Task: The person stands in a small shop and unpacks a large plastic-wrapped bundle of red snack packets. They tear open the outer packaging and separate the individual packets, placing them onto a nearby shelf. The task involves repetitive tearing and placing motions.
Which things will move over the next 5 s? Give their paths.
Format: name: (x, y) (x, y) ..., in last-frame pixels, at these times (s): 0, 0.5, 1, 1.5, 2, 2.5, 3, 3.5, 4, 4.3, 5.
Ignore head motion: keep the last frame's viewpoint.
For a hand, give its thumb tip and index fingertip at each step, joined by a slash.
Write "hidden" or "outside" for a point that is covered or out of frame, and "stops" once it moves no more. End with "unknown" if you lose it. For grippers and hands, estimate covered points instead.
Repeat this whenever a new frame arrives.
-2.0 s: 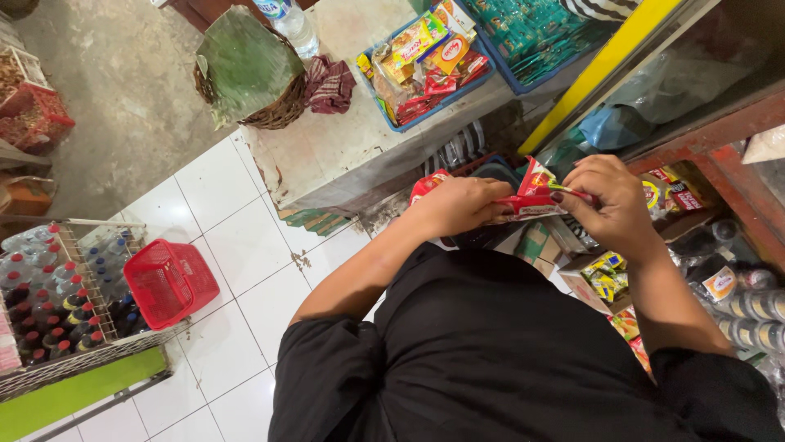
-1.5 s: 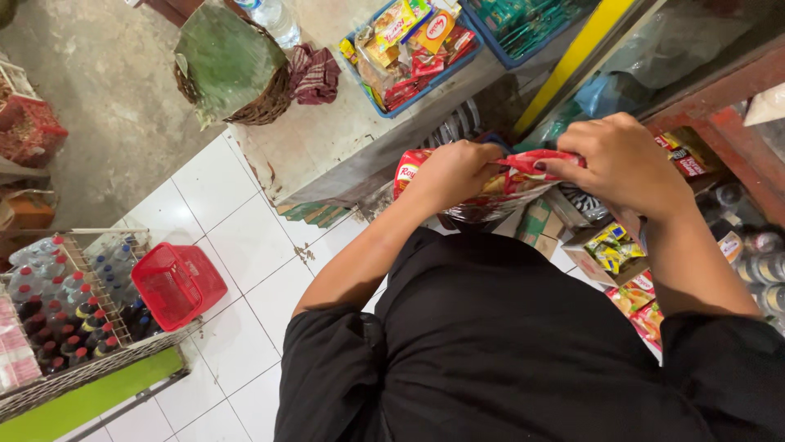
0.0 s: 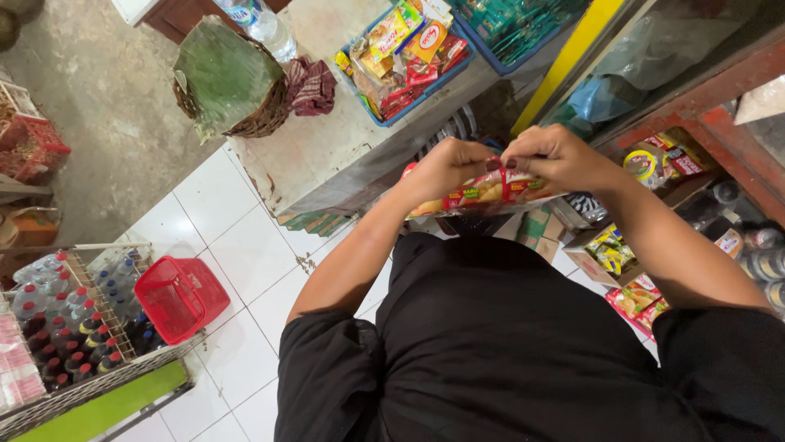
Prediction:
red Royco sachet strip: (493, 192) (492, 184) (493, 201) (490, 196) (503, 193) (503, 196) (498, 179) (490, 188) (491, 195) (492, 203) (495, 210)
left hand: (491, 169)/(490, 167) (493, 176)/(498, 166) (500, 188)/(501, 185) (500, 200)/(507, 166) (497, 195)/(490, 192) (491, 181)/(499, 178) (490, 171)/(492, 168) (498, 177)/(489, 171) (499, 172)/(498, 143) (490, 200)/(492, 188) (489, 202)/(489, 200)
right hand: (509, 166)/(505, 164) (512, 182)/(502, 150) (520, 205)/(525, 199) (507, 199)/(519, 193) (515, 192)/(516, 187) (515, 178)/(509, 175) (511, 161)/(504, 129) (509, 194)/(508, 185) (513, 192)/(514, 186) (512, 195)/(514, 192) (513, 202)/(516, 197)

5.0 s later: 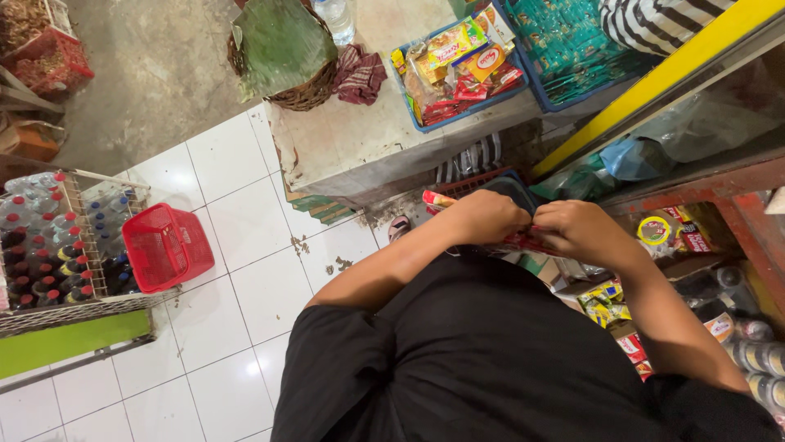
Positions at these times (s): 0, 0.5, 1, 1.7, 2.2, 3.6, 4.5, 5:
red Royco sachet strip: (518, 239) (522, 245) (529, 231) (511, 239) (536, 217) (550, 227) (527, 230) (536, 242)
left hand: (513, 230)/(513, 228) (518, 232)/(522, 231) (520, 217)/(519, 214) (521, 212)/(517, 208) (521, 211)/(531, 191) (533, 217)/(540, 207) (525, 235)/(525, 210) (526, 235)/(527, 231)
right hand: (538, 235)/(542, 231) (545, 237)/(539, 230) (541, 213)/(558, 179) (525, 238)/(537, 228) (539, 214)/(552, 203) (567, 208)/(577, 173) (543, 233)/(541, 226) (545, 246)/(544, 240)

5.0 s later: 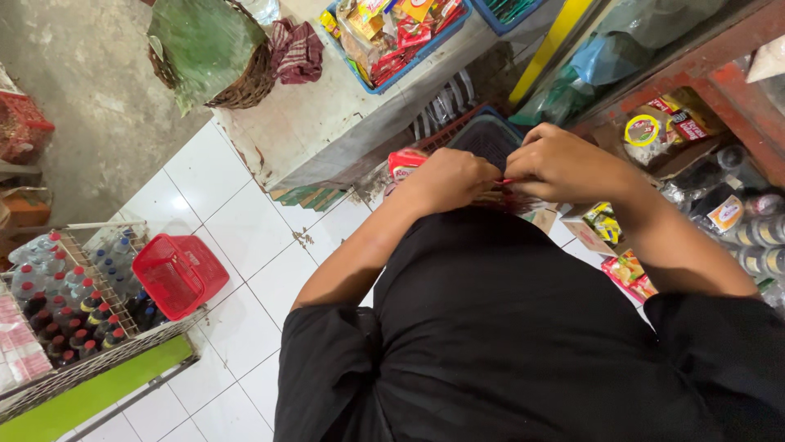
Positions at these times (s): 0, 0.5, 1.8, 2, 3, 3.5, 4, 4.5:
red Royco sachet strip: (503, 192) (531, 174) (463, 171) (446, 172) (483, 189) (496, 193) (509, 187) (496, 168)
left hand: (491, 187)/(493, 182) (481, 169)/(489, 161) (467, 152)/(468, 143) (457, 144)/(458, 134) (478, 189)/(472, 187) (482, 207)/(481, 182) (494, 196)/(482, 188) (480, 168)/(467, 163)
right hand: (512, 193)/(511, 187) (522, 156)/(521, 154) (489, 180)/(489, 176) (490, 196)/(490, 192) (499, 188)/(497, 183) (501, 191)/(497, 187) (504, 177)/(497, 151) (495, 163)/(510, 142)

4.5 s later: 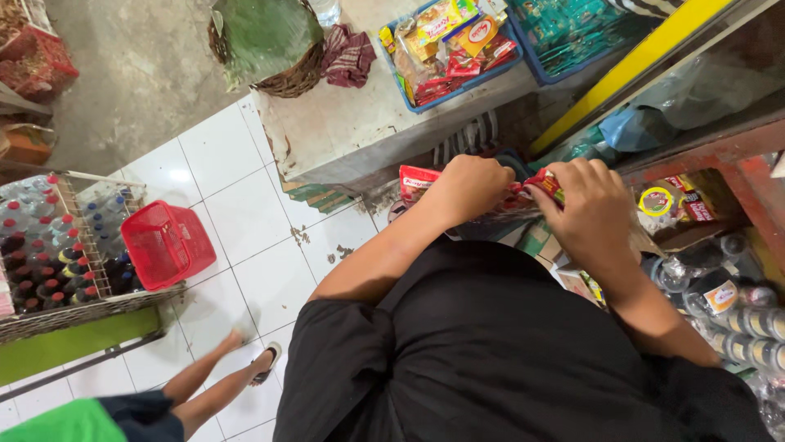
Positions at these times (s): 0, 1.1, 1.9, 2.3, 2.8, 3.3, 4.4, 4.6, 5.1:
red Royco sachet strip: (525, 196) (514, 229) (513, 214) (539, 215) (524, 204) (510, 214) (490, 234) (496, 249) (527, 234)
left hand: (507, 194)/(496, 187) (516, 241)/(501, 225) (513, 202)/(518, 196) (515, 191)/(522, 187) (517, 208)/(516, 195) (514, 212)/(512, 195) (506, 220)/(505, 221) (498, 243)/(497, 249) (488, 233)/(507, 227)
right hand: (528, 190)/(546, 173) (520, 234)/(529, 226) (536, 207)/(528, 206) (543, 193)/(532, 194) (528, 200)/(528, 181) (519, 207)/(516, 208) (518, 233)/(516, 226) (516, 240)/(512, 234) (526, 212)/(524, 205)

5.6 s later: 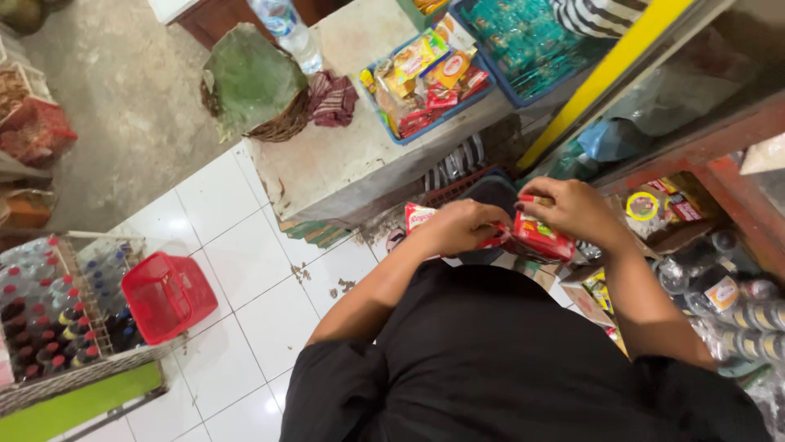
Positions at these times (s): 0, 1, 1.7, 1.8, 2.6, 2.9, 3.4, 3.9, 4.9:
red Royco sachet strip: (534, 233) (501, 232) (503, 239) (503, 241) (508, 240) (501, 231) (498, 234) (522, 233) (525, 203)
left hand: (493, 230)/(509, 223) (502, 212)/(513, 206) (498, 235)/(495, 227) (498, 235)/(491, 231) (499, 231)/(500, 227) (495, 225)/(487, 223) (493, 222)/(486, 217) (497, 234)/(502, 218) (488, 231)/(484, 198)
right hand: (522, 202)/(524, 191) (519, 225)/(518, 220) (513, 234)/(513, 227) (512, 235)/(510, 227) (516, 231)/(512, 218) (510, 240)/(504, 221) (509, 234)/(513, 224) (513, 233)/(518, 222) (516, 189)/(517, 192)

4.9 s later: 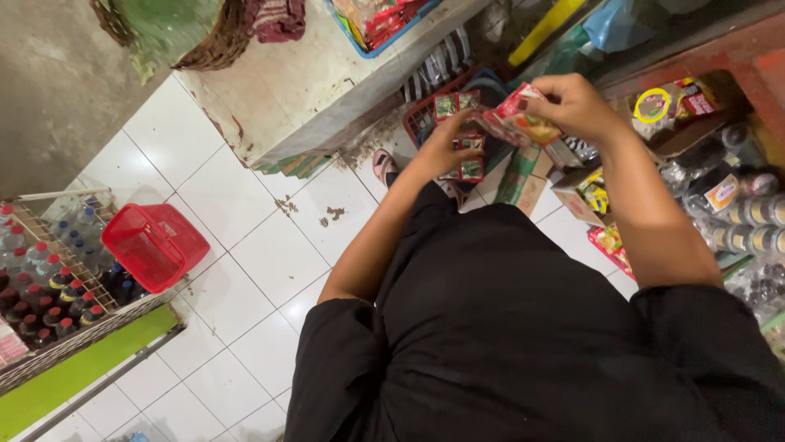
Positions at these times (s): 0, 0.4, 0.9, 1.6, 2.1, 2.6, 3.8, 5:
red Royco sachet strip: (521, 119) (542, 131) (511, 120) (451, 127) (409, 158) (377, 161) (375, 113) (430, 177)
red sachet strip with dark backing: (459, 133) (448, 100) stops
left hand: (478, 151)/(472, 112) (482, 157)/(473, 148) (426, 148)/(425, 150) (424, 125)/(428, 121) (420, 155)/(426, 143) (374, 139)/(379, 122) outside (437, 166)/(441, 162)
right hand: (511, 103)/(512, 106) (593, 78)/(585, 90) (605, 67)/(595, 66) (491, 80)/(495, 81) (444, 110)/(437, 93) (405, 160)/(400, 146) (395, 108)/(389, 104) (453, 158)/(446, 155)

